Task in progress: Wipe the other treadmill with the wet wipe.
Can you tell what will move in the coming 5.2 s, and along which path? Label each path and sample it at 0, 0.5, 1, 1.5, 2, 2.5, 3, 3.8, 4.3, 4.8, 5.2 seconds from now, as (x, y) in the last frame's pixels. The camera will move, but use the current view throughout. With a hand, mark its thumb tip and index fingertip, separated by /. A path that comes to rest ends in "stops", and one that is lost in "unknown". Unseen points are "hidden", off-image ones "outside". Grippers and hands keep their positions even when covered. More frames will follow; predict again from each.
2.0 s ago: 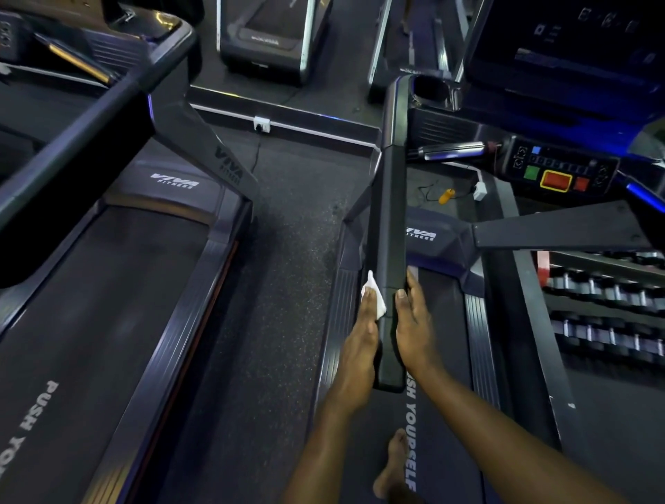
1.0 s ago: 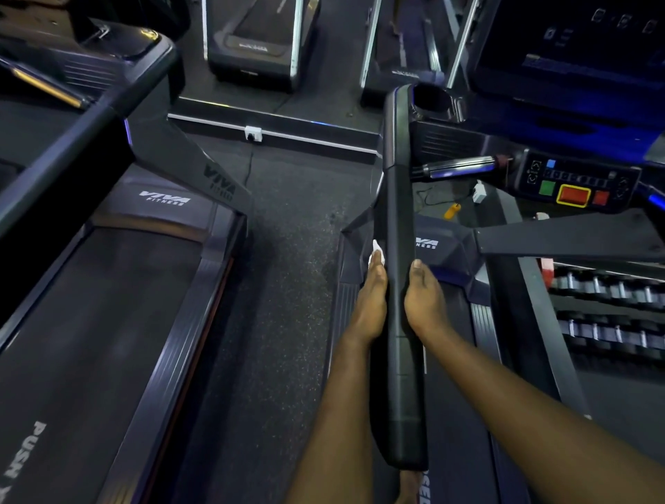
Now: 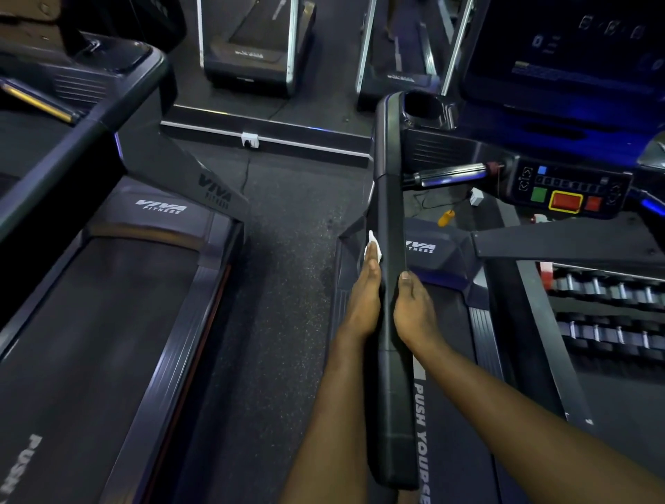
white wet wipe: (373, 245) (370, 228) (370, 219) (370, 221) (366, 236) (372, 207) (387, 214) (403, 217) (395, 229) (397, 248) (394, 256)
left hand: (381, 254)/(375, 242) (379, 241)/(377, 229) (375, 232)/(378, 222) (370, 239)/(375, 227) (373, 248)/(376, 243) (377, 213)/(388, 209) (392, 211)/(388, 209) (402, 226)/(383, 190) (392, 222)/(380, 206) (389, 223)/(379, 209) (387, 224)/(379, 211)
right hand: (406, 276)/(397, 270) (402, 234)/(399, 229) (402, 235)/(394, 229) (402, 234)/(395, 230) (402, 234)/(394, 231) (402, 233)/(391, 234) (402, 235)/(397, 232) (412, 228)/(405, 213) (390, 221)/(383, 219) (402, 220)/(378, 229) (403, 222)/(373, 238)

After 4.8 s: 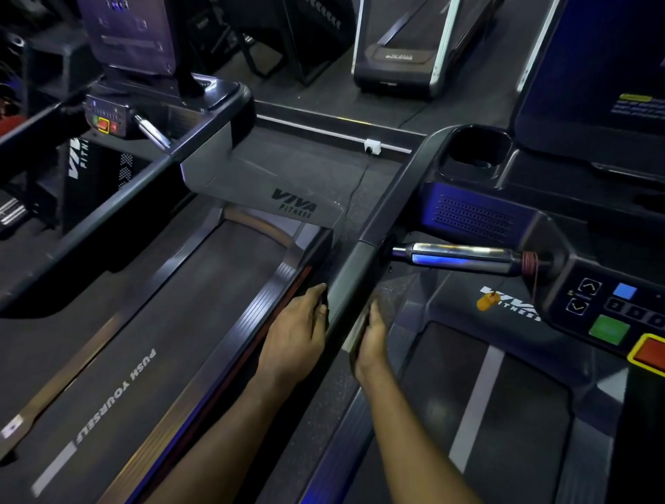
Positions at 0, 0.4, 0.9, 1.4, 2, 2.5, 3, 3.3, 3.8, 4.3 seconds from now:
white wet wipe: (356, 330) (353, 338) (360, 337) (345, 352) (320, 401) (309, 421) (283, 454) (273, 471) outside outside
left hand: (321, 306)/(323, 284) (317, 306)/(322, 287) (308, 317)/(316, 307) (279, 385)/(279, 351) (274, 397)/(276, 351) (256, 432)/(257, 379) (218, 490)/(224, 431) outside/(210, 450) outside outside
right hand: (374, 298)/(344, 300) (373, 302)/(344, 307) (381, 314)/(347, 312) (368, 324)/(332, 320) (345, 360)/(313, 366) (333, 391)/(296, 384) (288, 436)/(255, 429) (284, 460)/(244, 455) outside outside

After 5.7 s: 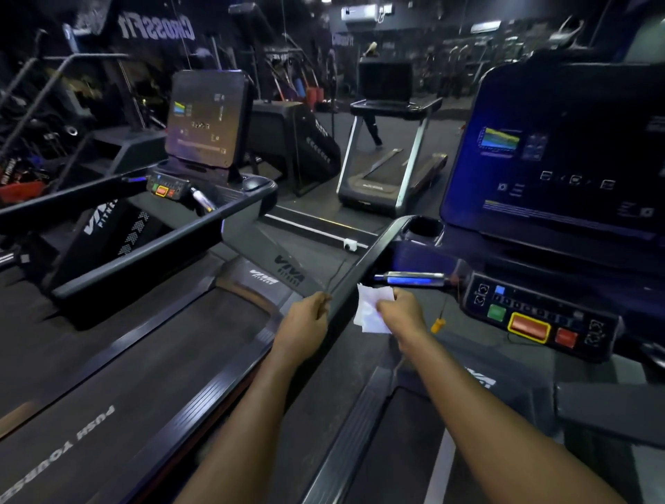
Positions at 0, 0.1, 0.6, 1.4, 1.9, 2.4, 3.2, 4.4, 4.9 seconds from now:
white wet wipe: (372, 309) (384, 294) (378, 238) (374, 244) (365, 253) (380, 241) (389, 234) (394, 225) (383, 234)
left hand: (320, 309)/(329, 299) (332, 297)/(339, 289) (341, 263)/(341, 266) (338, 265)/(338, 278) (339, 266)/(340, 282) (340, 266)/(342, 281) (341, 265)/(343, 281) (356, 247)/(356, 263) (353, 248)/(356, 264)
right hand: (381, 310)/(373, 303) (391, 295)/(382, 284) (388, 244)/(379, 240) (369, 254)/(363, 248) (363, 262)/(354, 260) (374, 249)/(369, 243) (381, 240)/(378, 233) (385, 233)/(386, 227) (378, 235)/(383, 240)

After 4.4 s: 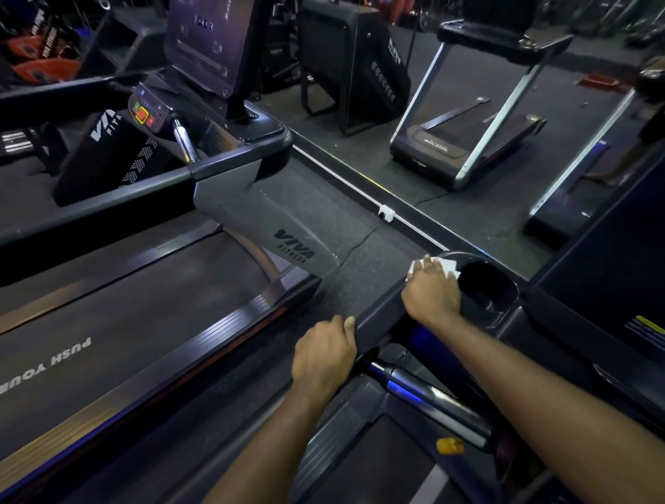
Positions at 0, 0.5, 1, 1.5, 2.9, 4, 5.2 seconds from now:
white wet wipe: (434, 269) (412, 278) (391, 285) hidden (405, 288) (511, 278) (481, 313)
left hand: (350, 313)/(346, 334) (347, 311)/(345, 335) (342, 311)/(343, 330) (303, 340)/(303, 358) (341, 314)/(340, 328) (402, 281)/(397, 288) (403, 284)/(398, 290)
right hand: (414, 282)/(420, 266) (403, 274)/(410, 278) (378, 273)/(396, 275) (339, 312)/(361, 311) (380, 302)/(396, 279) (483, 268)/(520, 278) (443, 300)/(482, 312)

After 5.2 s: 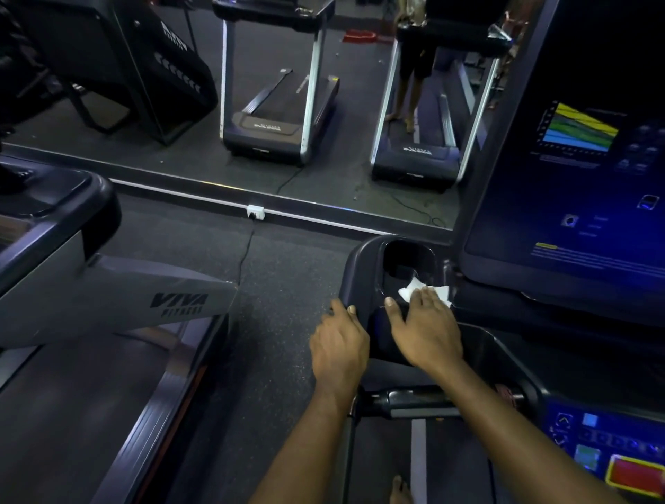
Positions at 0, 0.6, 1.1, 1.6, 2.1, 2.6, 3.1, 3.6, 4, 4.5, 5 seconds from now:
white wet wipe: (424, 293) (387, 276) (425, 277) (390, 246) (398, 244) (410, 244) (430, 265) (387, 268) (395, 247) (402, 269) (410, 294)
right hand: (391, 300)/(420, 289) (361, 290)/(381, 265) (392, 289)/(415, 272) (359, 238)/(393, 245) (354, 226)/(396, 242) (367, 214)/(406, 238) (388, 270)/(413, 276) (365, 261)/(389, 287) (357, 226)/(386, 252) (376, 254)/(393, 264) (390, 320)/(403, 291)

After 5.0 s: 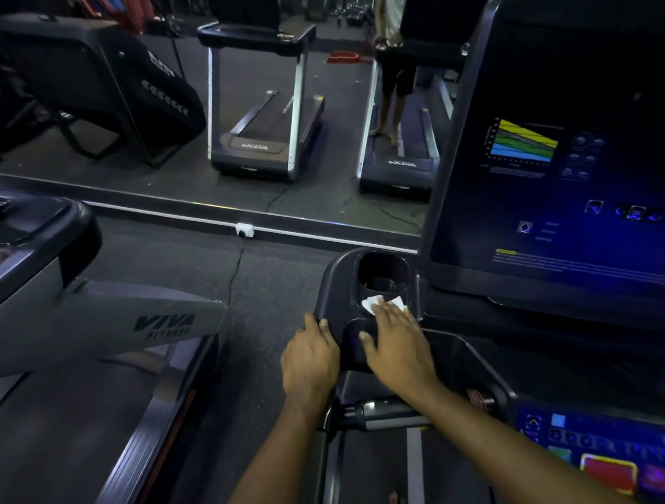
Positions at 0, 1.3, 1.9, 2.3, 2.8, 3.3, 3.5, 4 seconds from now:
white wet wipe: (382, 304) (354, 334) (351, 340) (444, 357) (438, 341) (394, 349) (444, 358) (393, 353)
right hand: (363, 331)/(376, 301) (330, 344)/(353, 323) (330, 326)/(351, 330) (410, 314)/(448, 351) (408, 303)/(442, 336) (370, 319)/(403, 342) (420, 314)/(446, 357) (372, 300)/(378, 345)

